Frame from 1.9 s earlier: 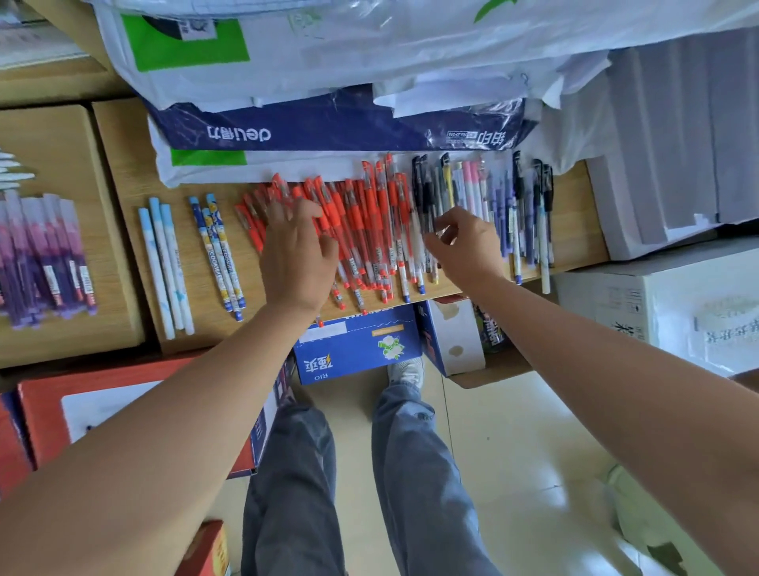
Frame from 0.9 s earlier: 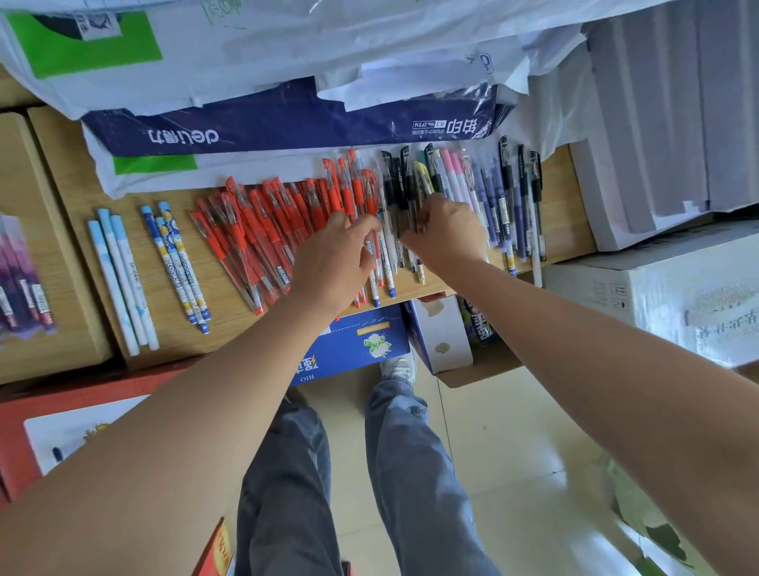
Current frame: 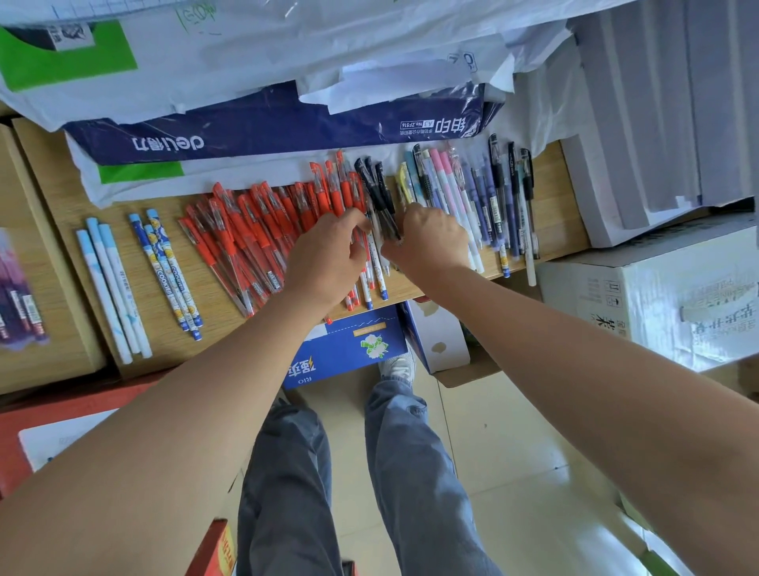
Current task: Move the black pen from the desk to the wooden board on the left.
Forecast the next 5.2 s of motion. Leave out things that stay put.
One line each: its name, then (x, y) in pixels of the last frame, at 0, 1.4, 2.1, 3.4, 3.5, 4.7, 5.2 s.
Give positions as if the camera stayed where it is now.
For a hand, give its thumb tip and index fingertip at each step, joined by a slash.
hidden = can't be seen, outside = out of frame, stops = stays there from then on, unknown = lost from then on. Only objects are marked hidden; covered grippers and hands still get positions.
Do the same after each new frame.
bunch of black pens: (382, 211) (419, 208) (412, 208) (397, 214) (396, 215) (361, 227) (356, 230)
left hand: (358, 238)/(367, 223) (442, 202)/(435, 211) (432, 201)/(431, 207) (415, 209)/(406, 218) (415, 206)/(402, 222) (380, 214)/(366, 233) (370, 225)/(364, 242)
right hand: (390, 233)/(413, 226) (537, 209)/(544, 210) (511, 207)/(530, 209) (513, 214)/(523, 215) (510, 216)/(518, 221) (430, 226)/(447, 236) (427, 224)/(447, 239)

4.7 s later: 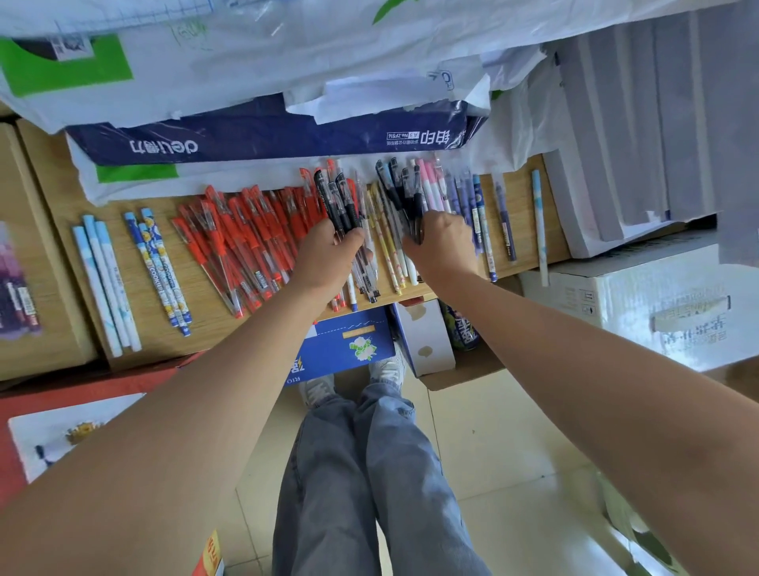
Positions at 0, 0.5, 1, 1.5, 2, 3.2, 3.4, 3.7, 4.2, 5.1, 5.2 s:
bunch of black pens: (347, 232) (342, 235) (349, 238) (256, 270) (135, 295) outside outside outside (1, 156) (15, 167) (12, 168)
left hand: (364, 220)/(352, 237) (354, 230)/(350, 246) (344, 241)/(342, 260) (259, 281)/(270, 283) (146, 292)/(153, 309) outside outside outside outside outside outside
right hand: (415, 233)/(429, 243) (412, 231)/(429, 245) (358, 261)/(364, 264) (267, 292)/(268, 288) (141, 313)/(161, 313) outside/(30, 299) outside/(14, 285) (6, 224)/(15, 223) (7, 172)/(19, 169) (36, 182)/(17, 145) (30, 189)/(11, 141)

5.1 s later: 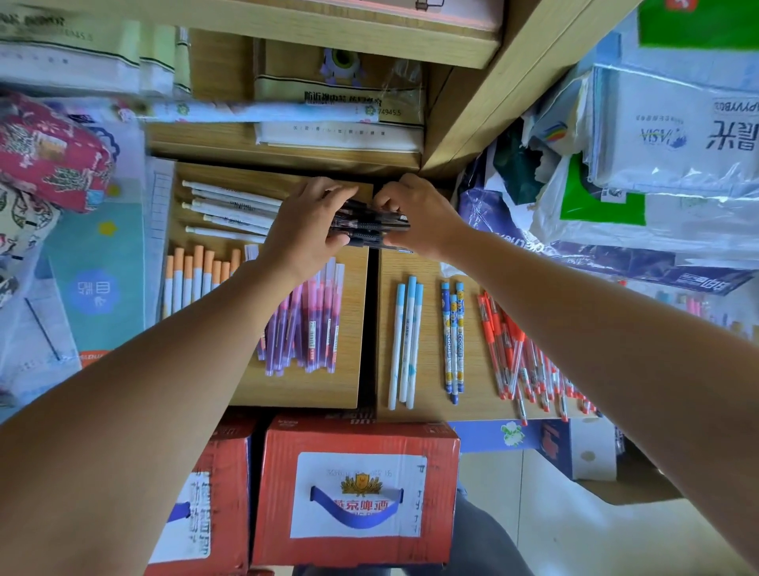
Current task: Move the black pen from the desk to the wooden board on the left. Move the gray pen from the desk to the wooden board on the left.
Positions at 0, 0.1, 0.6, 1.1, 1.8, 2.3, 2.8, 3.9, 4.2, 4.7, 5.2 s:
pile of red pens: (528, 356) (528, 356) (528, 356) (528, 356) (528, 356) (528, 356) (556, 343) (536, 342) (546, 345) (532, 347) (540, 346)
left hand: (344, 232)/(348, 185) (342, 237)/(342, 186) (313, 236)/(302, 201) (319, 235)/(309, 190) (438, 297)/(447, 293) (543, 373)/(542, 349) (527, 373)/(503, 343) (508, 370)/(487, 333) (530, 367)/(493, 325) (526, 371)/(479, 326) (536, 368)/(494, 320)
right hand: (385, 239)/(377, 204) (378, 243)/(374, 200) (374, 246)/(365, 192) (368, 243)/(367, 193) (465, 309)/(457, 304) (616, 373)/(607, 363) (612, 355)/(621, 329) (577, 356)/(588, 333) (588, 349)/(589, 334) (569, 353)/(573, 334) (577, 356)/(582, 336)

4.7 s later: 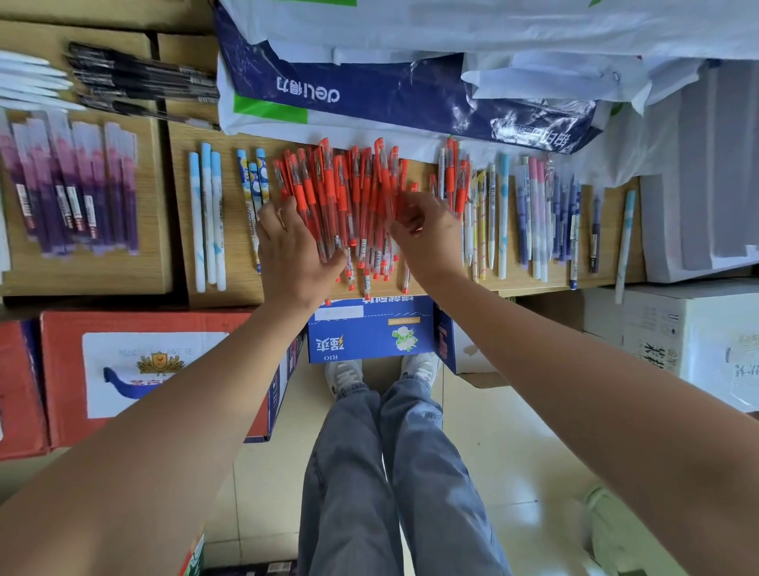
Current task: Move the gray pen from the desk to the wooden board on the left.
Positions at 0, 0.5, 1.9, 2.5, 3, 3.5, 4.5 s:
bunch of gray pens: (441, 181) (441, 181) (441, 181) (445, 201) (364, 223) (230, 244) (446, 231)
blue patterned pen: hidden hidden (456, 236) (456, 236) (441, 225) (283, 221) (280, 213)
left hand: (344, 243)/(288, 197) (353, 239)/(299, 187) (449, 204)/(432, 204) (450, 209)/(427, 229) (373, 234)/(361, 247) (244, 248)/(239, 253) (450, 243)/(441, 252)
right hand: (393, 222)/(400, 203) (403, 226)/(410, 205) (482, 229)/(481, 224) (472, 230)/(477, 237) (435, 242)/(445, 249) (280, 229)/(292, 238) (519, 227)/(515, 222)

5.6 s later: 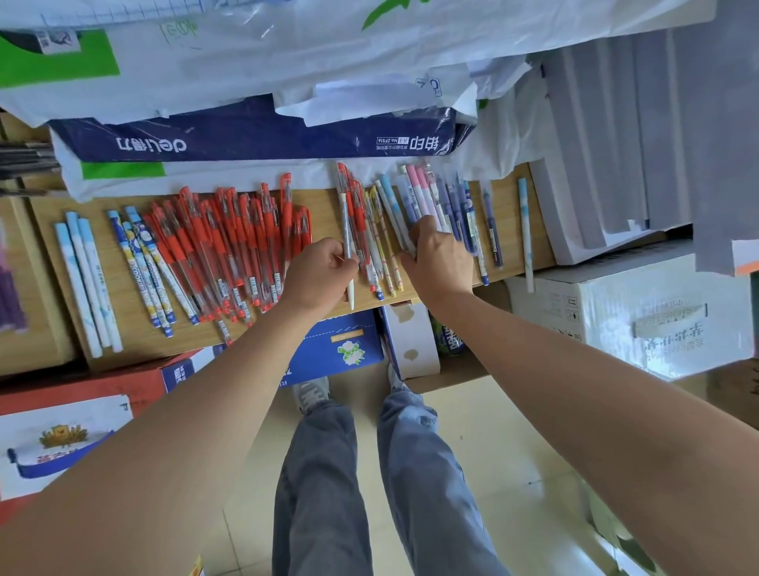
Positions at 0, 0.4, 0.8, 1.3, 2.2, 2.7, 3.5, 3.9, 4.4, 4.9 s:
bunch of gray pens: (347, 249) (352, 251) (368, 246) (346, 232) (346, 217) (350, 216) (398, 236) (382, 230) (371, 234) (368, 237)
left hand: (355, 257)/(347, 272) (362, 254)/(352, 268) (377, 253)/(375, 255) (362, 261)/(357, 239) (358, 236)/(351, 247) (366, 230)/(353, 243) (414, 252)/(406, 245) (395, 218)/(389, 234) (382, 224)/(366, 242) (379, 228)/(374, 243)
right hand: (406, 246)/(421, 232) (407, 247)/(420, 236) (379, 261)/(386, 269) (395, 256)/(395, 263) (397, 248)/(398, 249) (413, 247)/(414, 241) (417, 258)/(420, 254) (433, 240)/(430, 240) (429, 243)/(432, 237) (418, 245)/(425, 248)

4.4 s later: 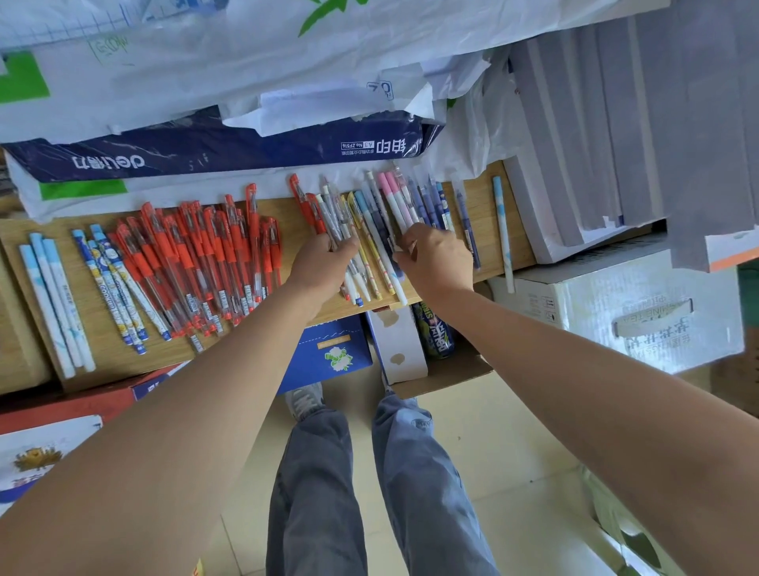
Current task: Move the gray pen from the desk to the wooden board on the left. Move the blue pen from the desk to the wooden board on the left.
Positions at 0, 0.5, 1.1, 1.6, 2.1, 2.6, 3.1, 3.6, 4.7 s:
bunch of gray pens: (343, 241) (339, 244) (333, 248) (242, 328) outside outside (84, 290) (139, 284) (264, 256)
blue patterned pen: (130, 283) (130, 283) (130, 283) (130, 283) (130, 283) (130, 283) (130, 283) (130, 283) (110, 266)
left hand: (352, 231)/(340, 249) (349, 235)/(346, 250) (348, 235)/(355, 253) (203, 281)/(228, 306) outside outside (35, 338)/(29, 339) (98, 323)/(48, 307) (152, 292)/(133, 263)
right hand: (402, 248)/(406, 241) (391, 250)/(399, 253) (343, 270)/(349, 264) (257, 351)/(256, 362) (14, 420)/(39, 437) outside (88, 313)/(98, 326) (145, 304)/(144, 319) (255, 267)/(266, 280)

